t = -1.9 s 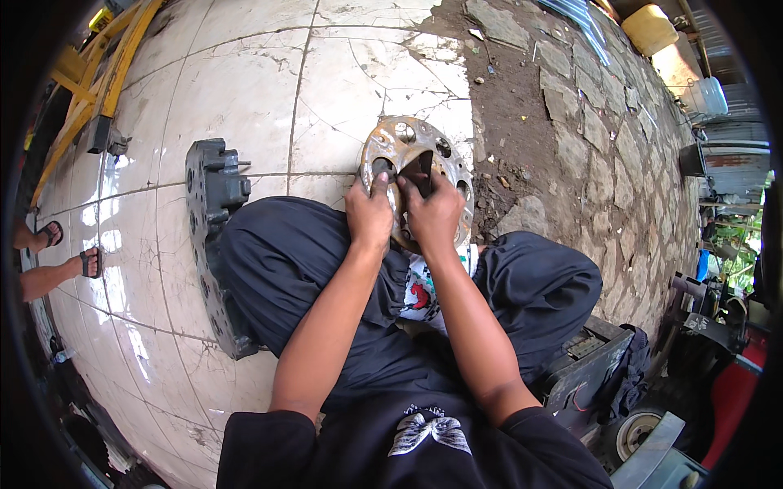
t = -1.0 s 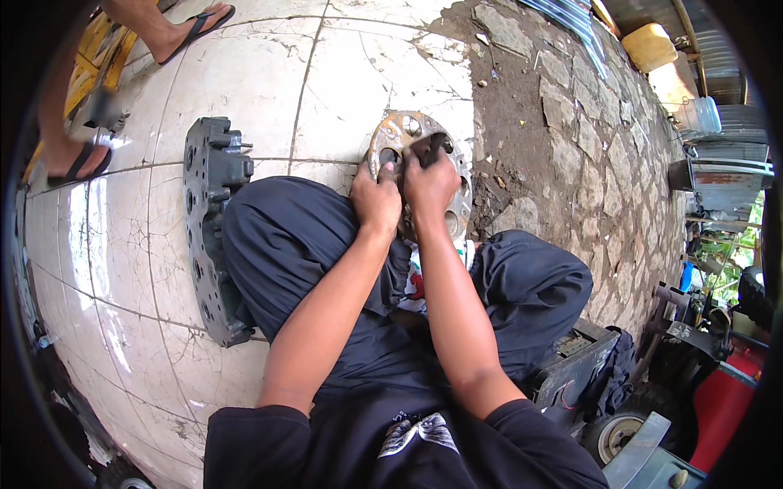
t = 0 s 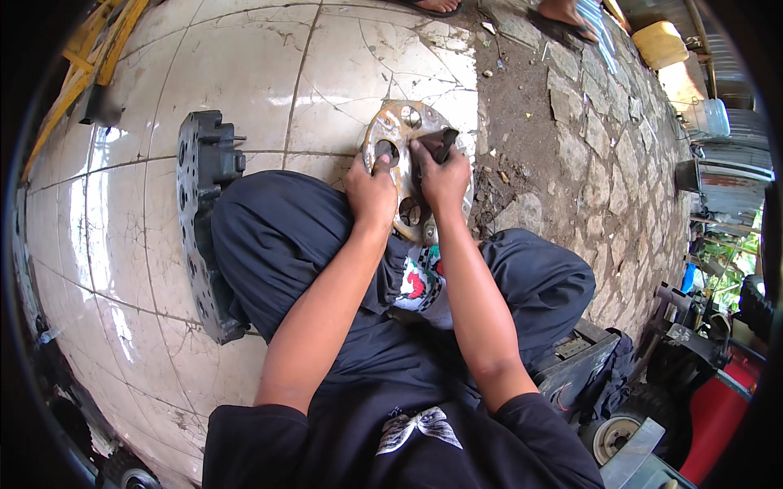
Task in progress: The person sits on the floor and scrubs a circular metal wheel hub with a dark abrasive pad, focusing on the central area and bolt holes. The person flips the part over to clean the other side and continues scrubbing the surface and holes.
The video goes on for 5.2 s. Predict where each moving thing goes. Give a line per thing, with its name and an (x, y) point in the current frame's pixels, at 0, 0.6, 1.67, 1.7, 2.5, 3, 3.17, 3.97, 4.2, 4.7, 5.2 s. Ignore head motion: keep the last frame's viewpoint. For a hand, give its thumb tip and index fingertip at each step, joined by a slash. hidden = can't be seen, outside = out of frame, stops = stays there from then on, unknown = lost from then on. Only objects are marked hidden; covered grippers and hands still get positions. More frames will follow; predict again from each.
dark folded abrasive pad: (436, 144) (425, 168) (428, 131) (430, 138) (436, 145) (436, 143) (443, 171) (435, 170) (427, 135) (429, 153) (437, 165)
right hand: (414, 146)/(423, 148) (405, 162)/(416, 163) (411, 138)/(424, 140) (409, 144)/(422, 144) (415, 145)/(425, 148) (415, 146)/(425, 145) (416, 163)/(426, 162) (412, 164)/(422, 162) (407, 142)/(417, 140) (409, 158)/(419, 155) (411, 161)/(421, 159)

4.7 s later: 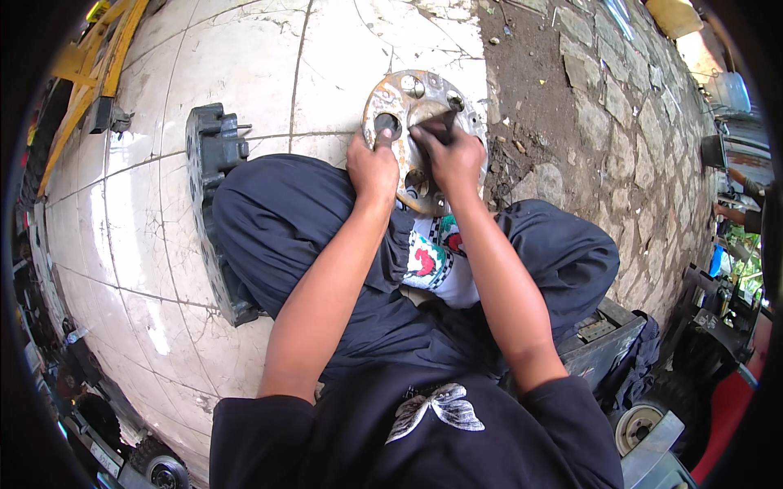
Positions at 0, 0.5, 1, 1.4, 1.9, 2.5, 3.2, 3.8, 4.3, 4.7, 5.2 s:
round perforated metal hub plate: (425, 141) (428, 140) (430, 140) (430, 141) (431, 138) (427, 132) (442, 123) (411, 188) (431, 200) (431, 201) (436, 195)
dark folded abrasive pad: (438, 126) (447, 138) (434, 106) (438, 106) (443, 116) (454, 138) (502, 131) (479, 177) (462, 206) (460, 211) (432, 195)
left hand: (387, 130)/(378, 128) (390, 131)/(382, 129) (394, 129)/(388, 128) (396, 131)/(389, 131) (392, 130)/(381, 127) (384, 125)/(378, 128) (428, 145)/(426, 125) (350, 171)/(359, 144) (364, 161)/(387, 150) (371, 144)/(394, 135) (389, 152)/(381, 139)
right hand: (418, 132)/(429, 128) (419, 134)/(430, 132) (413, 111)/(428, 110) (414, 115)/(430, 115) (422, 122)/(432, 117) (434, 144)/(438, 140) (489, 126)/(483, 120) (455, 182)/(456, 177) (439, 213)/(446, 206) (439, 217)/(449, 211) (429, 203)/(439, 191)

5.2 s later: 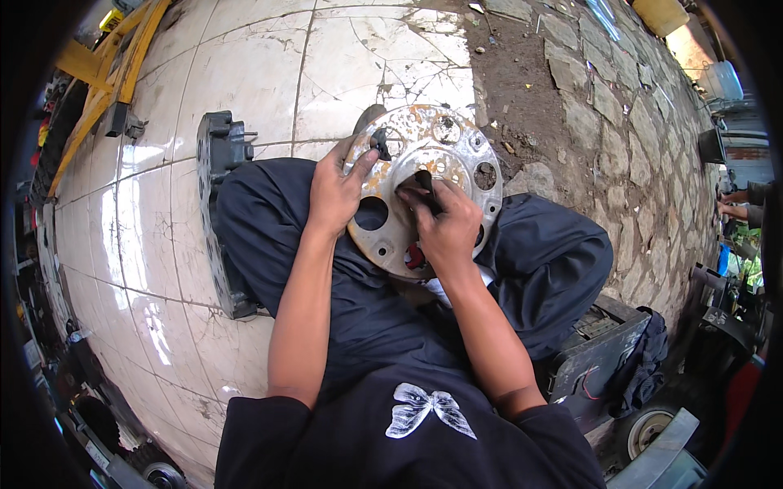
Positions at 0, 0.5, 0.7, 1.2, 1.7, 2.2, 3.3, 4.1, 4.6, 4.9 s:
dark folded abrasive pad: (418, 188) (418, 193) (426, 192) (412, 185) (417, 193) (436, 200) (420, 205) (410, 213) (429, 229) (412, 180)
right hand: (416, 196)/(424, 184) (422, 201)/(422, 186) (426, 201)/(425, 184) (413, 190)/(413, 175) (421, 195)/(419, 181) (427, 202)/(428, 189) (419, 202)/(423, 191) (404, 214)/(413, 206) (409, 223)/(421, 220) (399, 192)/(411, 192)

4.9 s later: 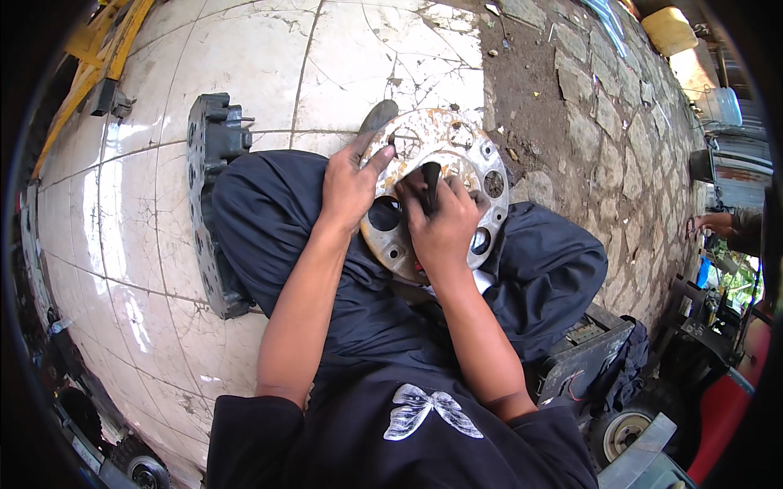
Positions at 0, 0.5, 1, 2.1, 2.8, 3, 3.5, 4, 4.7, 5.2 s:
round perforated metal hub plate: (436, 194) (435, 194) (436, 196) (437, 192) (425, 172) (421, 166) (413, 164) (421, 157) (423, 155) (420, 150)
dark folded abrasive pad: (423, 183) (422, 182) (429, 205) (435, 216) (547, 194) (544, 192) (529, 182) (496, 171) (456, 193) (440, 164)
left hand: (391, 149)/(386, 134) (390, 150)/(382, 136) (391, 151)/(384, 139) (397, 147)/(390, 136) (377, 124)/(375, 119) (378, 127)/(375, 112) (365, 131)/(367, 126) (384, 143)/(385, 131) (389, 145)/(400, 141) (399, 151)/(405, 143)
right hand: (408, 195)/(421, 196) (407, 190)/(420, 190) (413, 210)/(421, 205) (429, 224)/(433, 207) (534, 181)/(531, 180) (533, 183)/(531, 181) (512, 180)/(510, 175) (479, 176)/(478, 175) (449, 196)/(448, 183) (421, 167)/(432, 162)

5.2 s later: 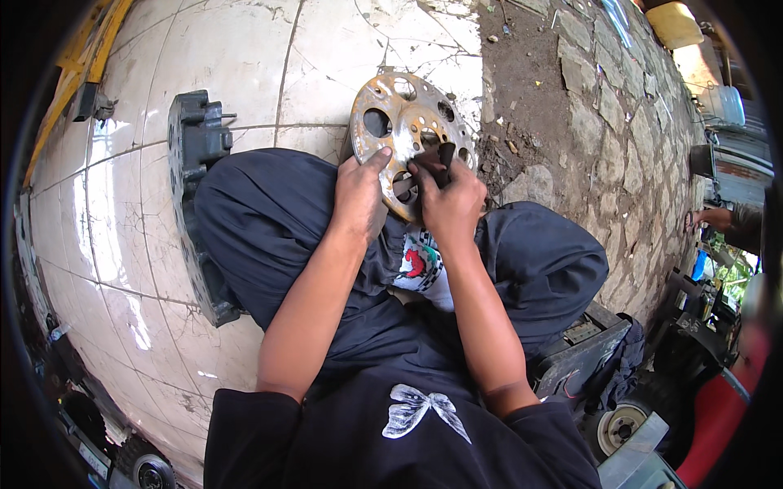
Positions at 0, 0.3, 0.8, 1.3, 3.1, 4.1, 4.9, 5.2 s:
dark folded abrasive pad: (434, 160) (430, 149) (432, 142) (430, 117) (439, 132) (431, 116) (436, 104) (434, 107)
left hand: (390, 148)/(397, 138) (391, 150)/(397, 139) (395, 155)/(393, 140) (396, 157)/(383, 134) (379, 132)/(384, 126) (350, 131)/(375, 149) (355, 138)/(379, 154) (359, 141)/(380, 159)
right hand: (414, 164)/(426, 158) (405, 148)/(423, 147) (407, 142)/(424, 144) (408, 123)/(421, 124) (414, 132)/(426, 135) (404, 117)/(414, 123) (414, 102)/(428, 109) (412, 109)/(422, 113)

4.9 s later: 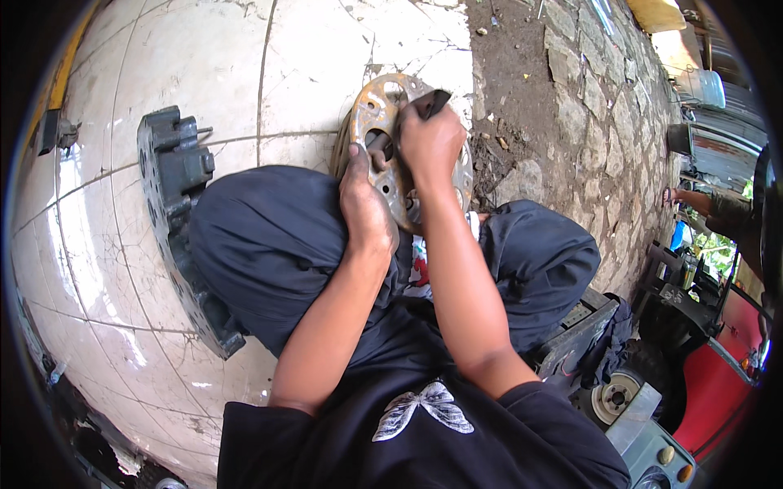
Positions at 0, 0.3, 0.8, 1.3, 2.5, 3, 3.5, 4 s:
dark folded abrasive pad: (428, 105) (428, 109) (421, 121) (431, 98) (434, 163) (458, 141) (443, 179) (451, 189)
left hand: (348, 148)/(375, 164) (352, 151)/(376, 169) (344, 146)/(378, 163) (353, 150)/(380, 167) (349, 148)/(381, 162) (361, 139)/(379, 134) (357, 146)/(383, 144) (355, 142)/(376, 143)
right hand: (406, 104)/(419, 109) (404, 112)/(415, 116) (402, 123)/(411, 126) (411, 100)/(422, 107) (409, 162)/(423, 160) (433, 136)/(435, 136) (416, 177)/(425, 171) (430, 189)/(436, 181)

